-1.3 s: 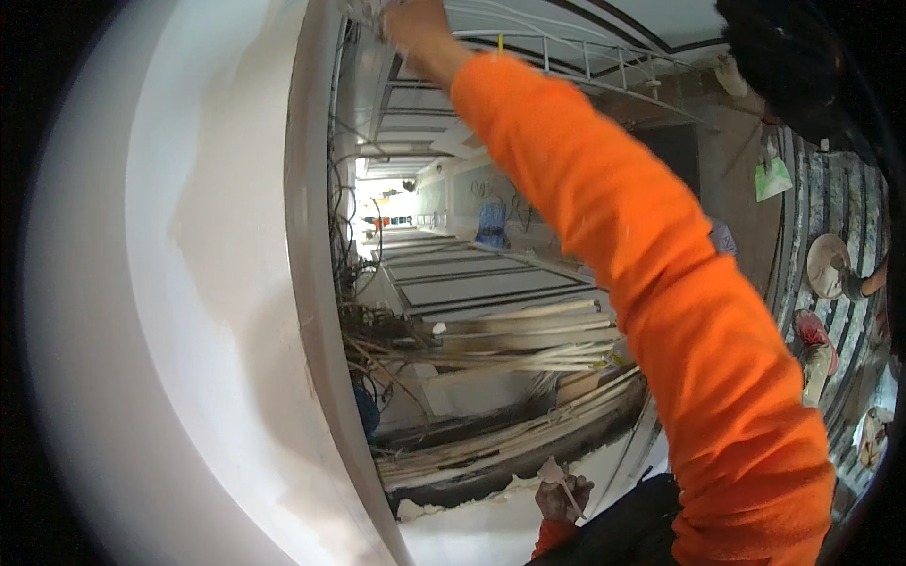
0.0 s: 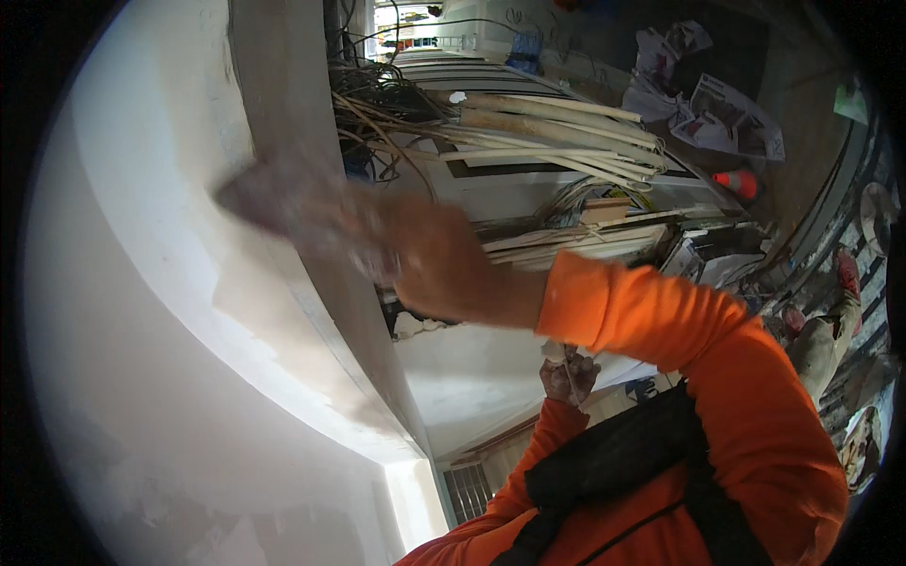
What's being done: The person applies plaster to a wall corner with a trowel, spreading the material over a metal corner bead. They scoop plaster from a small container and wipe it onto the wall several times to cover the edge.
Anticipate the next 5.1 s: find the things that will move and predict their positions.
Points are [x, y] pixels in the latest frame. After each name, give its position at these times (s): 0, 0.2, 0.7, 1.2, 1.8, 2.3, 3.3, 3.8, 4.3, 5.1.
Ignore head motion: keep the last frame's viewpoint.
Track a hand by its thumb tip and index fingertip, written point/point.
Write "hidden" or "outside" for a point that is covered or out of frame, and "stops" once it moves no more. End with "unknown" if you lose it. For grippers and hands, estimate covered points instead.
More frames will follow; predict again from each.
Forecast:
wide plaster-covered scraper: [294, 205] [362, 245] [381, 106] [376, 349] [622, 196] hidden hidden outside hidden [330, 323]
putty knife with handle: [562, 361] [572, 383] [561, 379] [596, 362] [633, 342] [645, 350] [660, 342] [669, 333] [681, 345] [683, 386]
left hand: [557, 355]/[566, 346] [564, 348]/[574, 336] [560, 378]/[566, 371] [563, 381]/[571, 375] [621, 339]/[631, 332] [634, 350]/[643, 345] [655, 330]/[665, 325] [664, 319]/[679, 313] [674, 337]/[688, 327] [665, 394]/[676, 370]
right hand: [370, 236]/[327, 192] [411, 277]/[378, 237] [398, 154]/[380, 110] [407, 373]/[377, 348] [641, 215]/[633, 189] unknown

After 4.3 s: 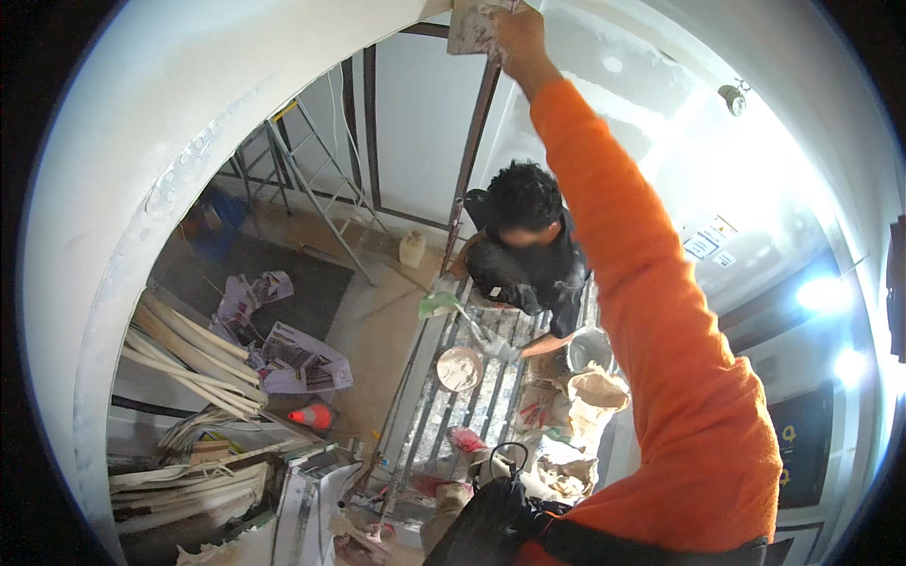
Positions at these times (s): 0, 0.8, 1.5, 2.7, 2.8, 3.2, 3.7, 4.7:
wide plaster-covered scraper: [478, 24] [394, 284] [182, 233] [429, 61] [445, 34] [417, 38] [184, 340] outside
putty knife with handle: [351, 533] [388, 539] [400, 535] [436, 533] [435, 530] [422, 531] [413, 560] outside
left hand: [342, 530]/[346, 518] [381, 553]/[371, 536] [391, 555]/[378, 536] [422, 544]/[417, 531] [421, 540]/[417, 528] [406, 540]/[403, 528] outside/[397, 562] outside
right hand: [493, 15]/[488, 13] [372, 271]/[352, 216] [253, 304]/[148, 274] [436, 59]/[418, 54] [442, 35]/[424, 29] [413, 60]/[388, 48] [248, 337]/[218, 326] outside

